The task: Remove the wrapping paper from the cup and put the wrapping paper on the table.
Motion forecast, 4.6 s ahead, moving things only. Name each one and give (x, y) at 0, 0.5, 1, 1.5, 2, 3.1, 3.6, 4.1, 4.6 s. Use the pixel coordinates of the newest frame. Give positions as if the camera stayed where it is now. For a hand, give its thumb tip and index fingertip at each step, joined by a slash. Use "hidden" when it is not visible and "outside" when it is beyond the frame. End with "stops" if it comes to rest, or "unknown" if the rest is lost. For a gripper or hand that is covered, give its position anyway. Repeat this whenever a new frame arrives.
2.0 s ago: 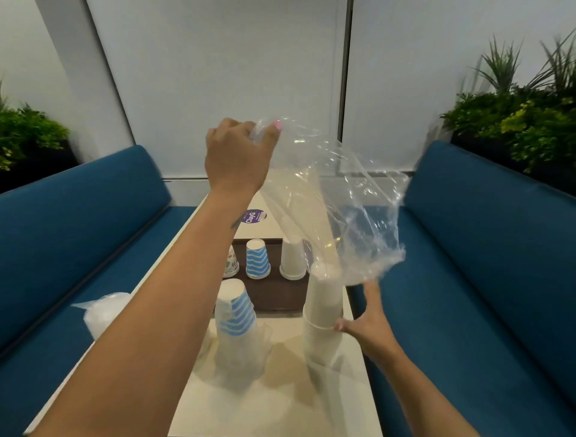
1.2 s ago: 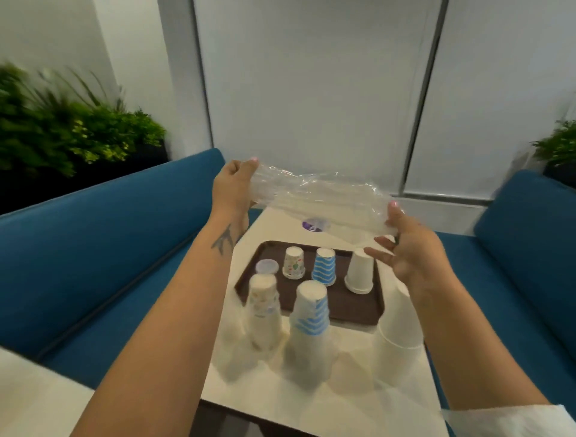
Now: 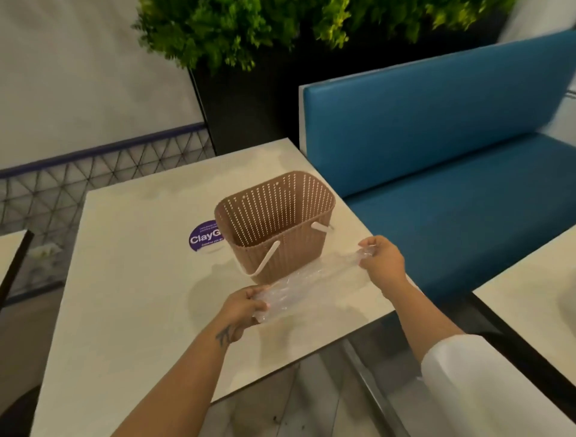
clear glossy plastic wrapper: (313, 284) (301, 294) (325, 303) stops
left hand: (267, 308)/(271, 290) (263, 309)/(260, 287) (315, 308)/(323, 284) outside outside outside outside outside outside
right hand: (363, 260)/(360, 246) (314, 316)/(313, 291) (327, 274)/(320, 260) outside unknown

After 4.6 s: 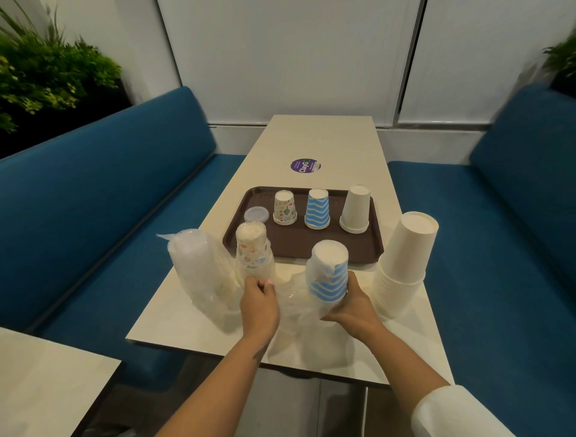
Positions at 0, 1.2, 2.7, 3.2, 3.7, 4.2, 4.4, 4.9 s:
thin translucent plastic wrapper: (301, 296) (340, 253) outside outside outside outside outside outside
stack of blue wave-patterned paper cups: (328, 278) (328, 278) (341, 274) stops
left hand: (267, 279)/(269, 289) (324, 169)/(317, 161) outside outside outside outside outside outside
right hand: (310, 315)/(331, 275) (352, 324)/(350, 295) outside outside outside outside outside outside

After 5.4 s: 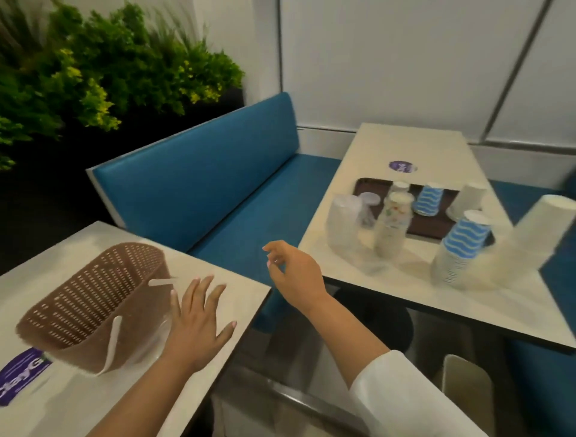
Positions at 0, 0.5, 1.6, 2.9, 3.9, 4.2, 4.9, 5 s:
thin frosted plastic wrapper: (392, 227) (392, 227) (397, 230) (387, 229) (379, 221) (377, 212) (369, 208) (370, 207)
stack of floral-patterned paper cups: (393, 223) (393, 223) (396, 228) (384, 227) (372, 196) (369, 199) (350, 194) (350, 195)
left hand: (235, 310)/(222, 294) (358, 265)/(354, 229) (416, 251)/(382, 220) (413, 223)/(399, 220) (391, 198)/(381, 191) (390, 204)/(377, 192) (369, 195)/(352, 190) (369, 195)/(352, 191)
right hand: (271, 260)/(264, 250) (380, 234)/(375, 222) (389, 206)/(406, 203) (420, 246)/(394, 238) (408, 279)/(412, 268) (409, 245)/(408, 250) (416, 234)/(418, 235) (428, 226)/(422, 229)

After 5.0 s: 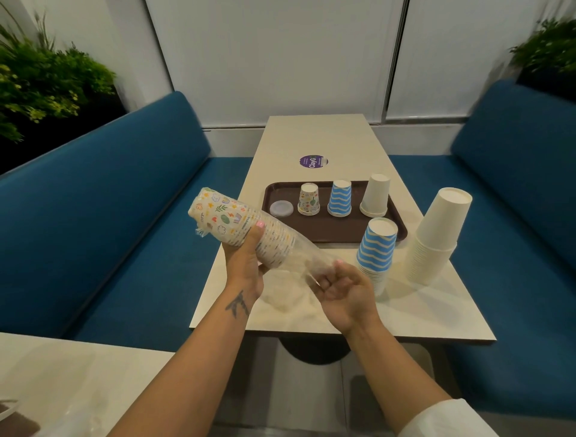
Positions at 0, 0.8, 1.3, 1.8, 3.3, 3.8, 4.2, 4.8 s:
thin frosted plastic wrapper: (265, 243) (283, 249) (301, 255) (304, 274) (300, 236) (250, 204) (235, 289) (231, 323)
stack of floral-patterned paper cups: (243, 228) (260, 227) (292, 239) (295, 262) (298, 262) (306, 268) (316, 263) (306, 258)
left hand: (262, 226)/(244, 222) (280, 229)/(266, 217) (299, 223)/(243, 180) (304, 233)/(283, 217) (280, 170)/(278, 195) (195, 114)/(211, 122) (274, 271)/(272, 270) (322, 287)/(299, 264)
right hand: (331, 258)/(326, 262) (306, 266)/(299, 249) (320, 271)/(309, 256) (314, 295)/(309, 288) (311, 269)/(295, 269) (314, 271)/(304, 269) (326, 270)/(315, 266) (327, 267)/(319, 271)

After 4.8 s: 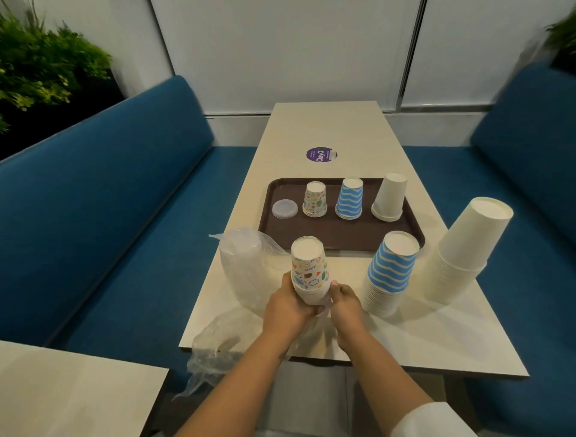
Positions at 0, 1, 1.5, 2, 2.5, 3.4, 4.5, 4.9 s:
thin frosted plastic wrapper: (223, 347) (252, 387) outside outside outside outside hidden hidden
left hand: (327, 306)/(302, 278) (223, 294)/(244, 283) outside outside outside outside (246, 244)/(228, 226) (225, 230)/(229, 224)
right hand: (333, 281)/(324, 285) (236, 329)/(247, 328) outside outside/(50, 422) outside (56, 412)/(57, 383) (259, 263)/(273, 260) (263, 263)/(264, 268)

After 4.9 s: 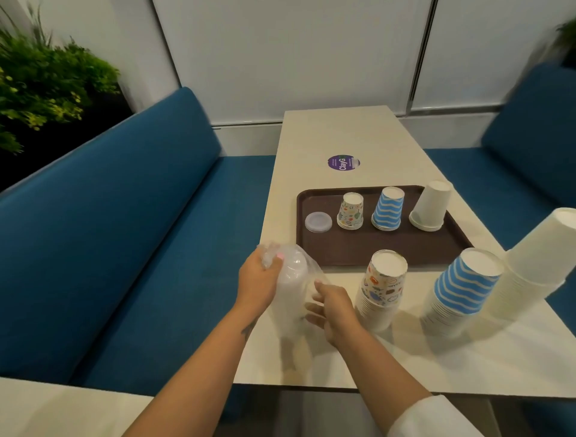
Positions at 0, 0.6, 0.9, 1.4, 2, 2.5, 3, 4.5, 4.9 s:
clear plastic bag with yellow tag: (292, 287) (295, 282) (292, 278) (294, 277) (292, 276) (279, 280) (263, 298) (246, 259) (226, 259)
stack of translucent plastic lids: (290, 284) (290, 284) (290, 284) (290, 284) (289, 279) (277, 279) (278, 285) stops
left hand: (277, 252)/(279, 244) (275, 235)/(276, 252) (276, 230)/(278, 251) (286, 246)/(282, 243) (282, 240)/(281, 240) (270, 262)/(269, 267) (260, 265)/(270, 273) (266, 270)/(277, 276) (228, 256)/(238, 257)
right hand: (314, 284)/(314, 289) (316, 288)/(318, 303) (299, 307)/(309, 285) (317, 280)/(315, 288) (300, 260)/(299, 259) (281, 262)/(282, 265) (278, 272)/(286, 274) (297, 250)/(295, 261) (292, 211)/(314, 202)

